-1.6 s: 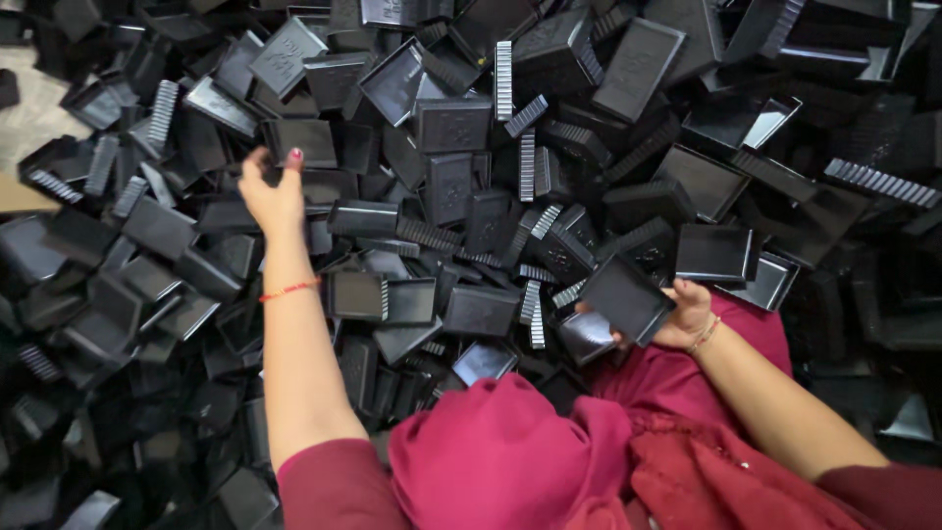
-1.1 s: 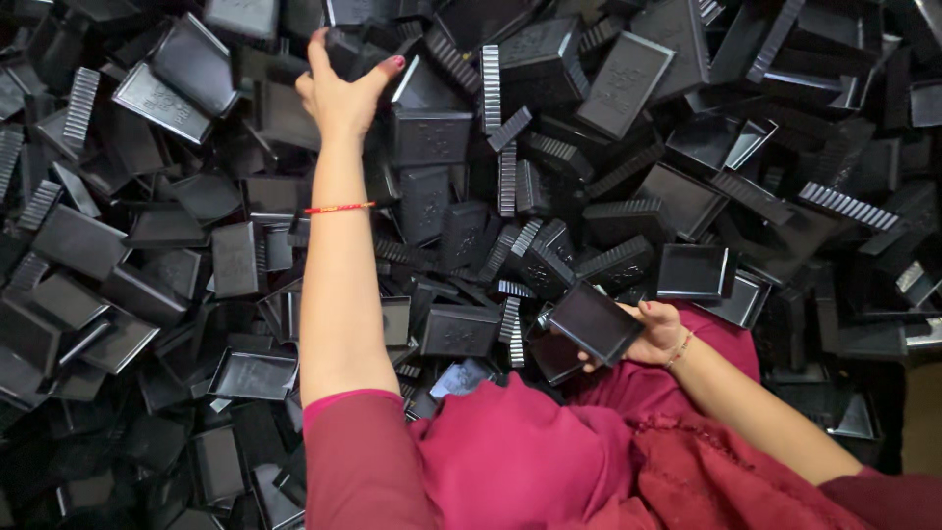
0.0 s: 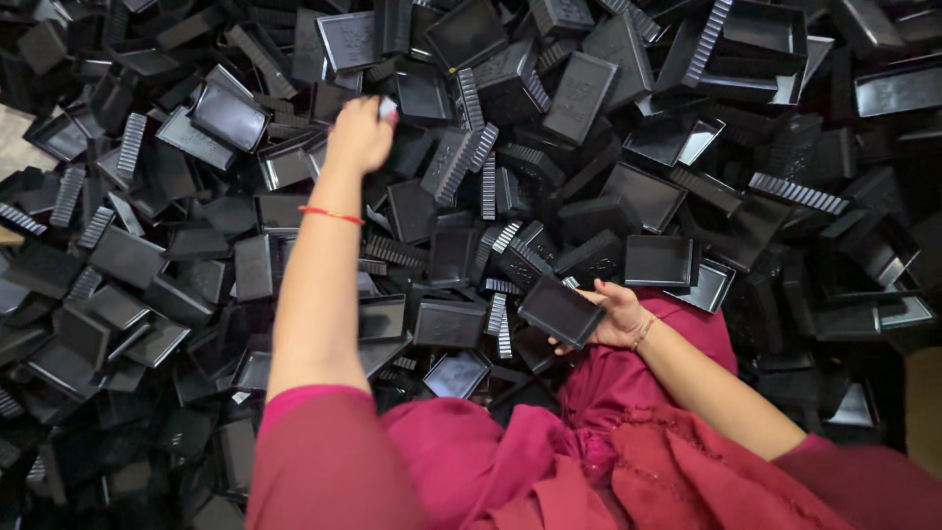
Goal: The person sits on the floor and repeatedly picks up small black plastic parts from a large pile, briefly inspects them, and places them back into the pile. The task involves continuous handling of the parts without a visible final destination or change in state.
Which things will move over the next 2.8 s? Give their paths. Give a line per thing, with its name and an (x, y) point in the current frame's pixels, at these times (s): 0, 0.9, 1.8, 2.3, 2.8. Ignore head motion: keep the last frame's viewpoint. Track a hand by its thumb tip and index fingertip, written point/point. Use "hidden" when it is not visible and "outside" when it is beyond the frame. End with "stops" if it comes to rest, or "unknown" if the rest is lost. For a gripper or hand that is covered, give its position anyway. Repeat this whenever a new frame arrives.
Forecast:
black ribbed plastic case half: (561, 312) (600, 199) (701, 255) (723, 266) hidden
black smooth plastic case half: (383, 110) (507, 152) (630, 232) (701, 287) hidden
left hand: (397, 105)/(378, 83) (501, 149)/(513, 99) (693, 265)/(632, 177) (665, 208)/(645, 172) (459, 135)/(525, 112)
right hand: (600, 279)/(546, 298) (621, 229)/(606, 188) (687, 299)/(723, 219) (760, 304)/(751, 262) unknown

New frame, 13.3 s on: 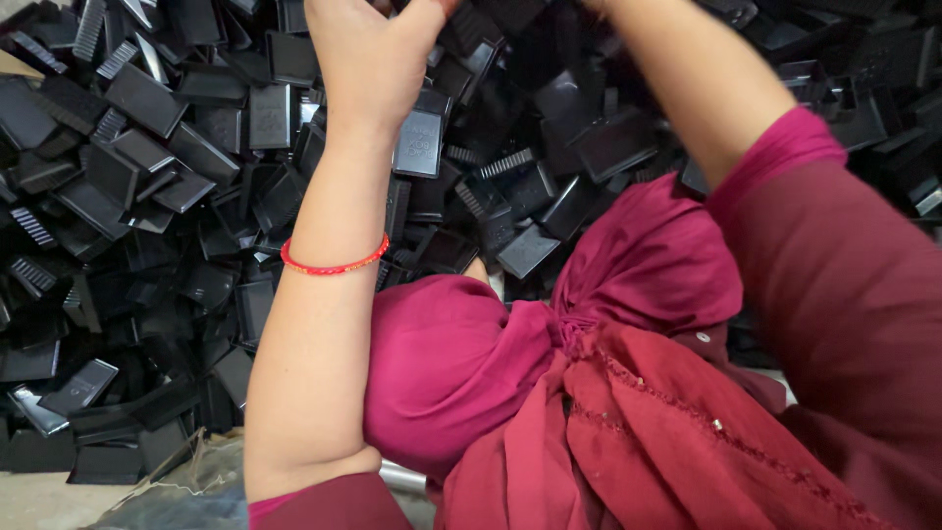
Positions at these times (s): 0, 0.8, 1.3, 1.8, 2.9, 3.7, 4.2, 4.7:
black ribbed plastic case half: hidden outside outside outside (454, 11) outside (387, 14) (404, 59)
black smooth plastic case half: hidden hidden hidden hidden (256, 183) (428, 29) (388, 64) (395, 87)
left hand: outside/(425, 2) outside (350, 165)/(342, 160) (345, 126)/(288, 162) (262, 180)/(233, 174) (434, 20)/outside (383, 53)/(374, 7) (375, 76)/(358, 37)
right hand: (540, 43)/(544, 31) outside outside outside outside (468, 1)/outside (448, 52)/outside (440, 133)/(400, 58)

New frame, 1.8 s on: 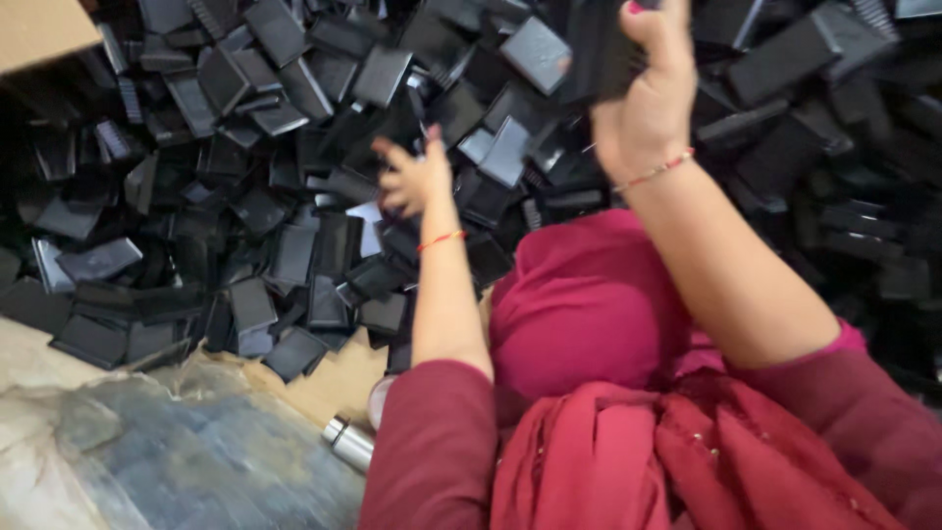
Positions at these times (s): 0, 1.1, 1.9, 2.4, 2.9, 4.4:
black ribbed plastic case half: (603, 52) (608, 66) (621, 40) (572, 50) (554, 89) hidden
black smooth plastic case half: hidden (338, 142) (579, 72) (534, 87) (535, 108) hidden
left hand: (438, 123)/(374, 135) (345, 142)/(322, 128) (592, 67)/(601, 22) (541, 78)/(539, 38) (520, 93)/(506, 55) (361, 239)/(340, 234)
right hand: (633, 6)/outside (637, 32)/(623, 1) (625, 62)/outside (608, 98)/(593, 33) (566, 160)/(567, 88) (519, 84)/(516, 48)

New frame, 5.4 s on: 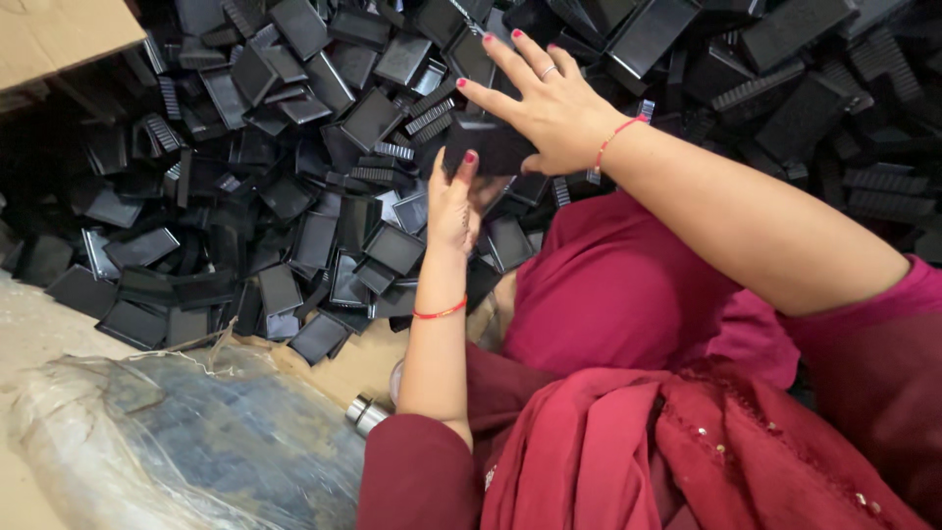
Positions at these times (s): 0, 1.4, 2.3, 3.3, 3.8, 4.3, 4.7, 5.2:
black ribbed plastic case half: (489, 147) (505, 44) (480, 61) (496, 139) hidden hidden hidden hidden
black smooth plastic case half: hidden hidden (465, 90) (491, 157) hidden hidden hidden hidden
left hand: (469, 160)/(469, 142) (410, 146)/(413, 145) (456, 88)/(456, 58) (386, 117)/(443, 105) (324, 171)/(380, 139) (399, 174)/(404, 175) (458, 169)/(441, 156) (517, 90)/(501, 57)
right hand: (538, 163)/(470, 86) (507, 97)/(505, 7) (497, 87)/(477, 18) (549, 180)/(556, 146) unknown

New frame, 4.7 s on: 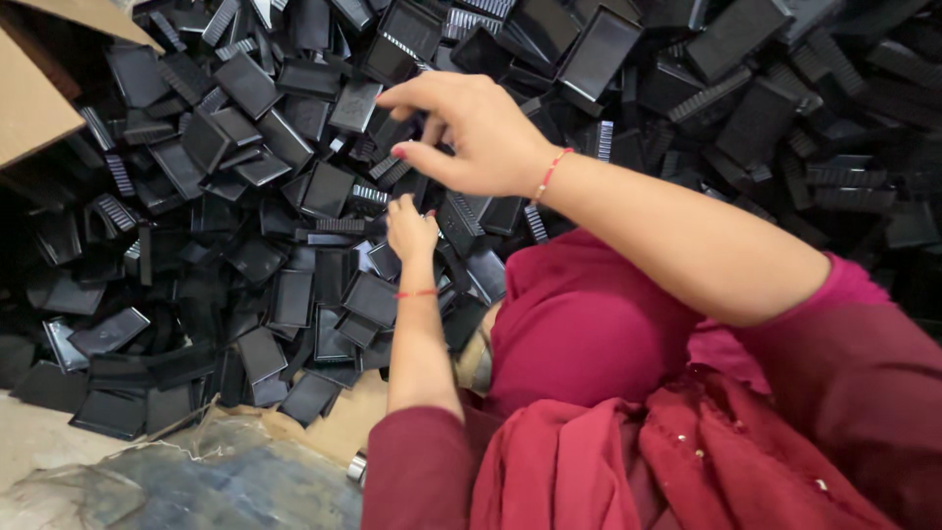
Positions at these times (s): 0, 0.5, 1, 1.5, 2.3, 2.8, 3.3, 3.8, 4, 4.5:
black ribbed plastic case half: hidden (470, 75) (518, 11) (467, 78) (421, 123) (535, 183) hidden hidden hidden hidden
black smooth plastic case half: hidden hidden (478, 116) (434, 94) (414, 148) (525, 201) hidden hidden hidden hidden
left hand: (428, 204)/(409, 194) (472, 130)/(452, 100) (497, 137)/(464, 92) (448, 117)/(430, 63) (393, 153)/(367, 101) (411, 192)/(439, 133) (328, 206)/(348, 189) (357, 231)/(360, 227) (386, 209)/(371, 206) (444, 111)/(434, 114)
right hand: (423, 150)/(405, 102) (474, 98)/outside (519, 53)/outside (470, 113)/(441, 52) (455, 189)/(413, 111) (595, 234)/(585, 186) unknown

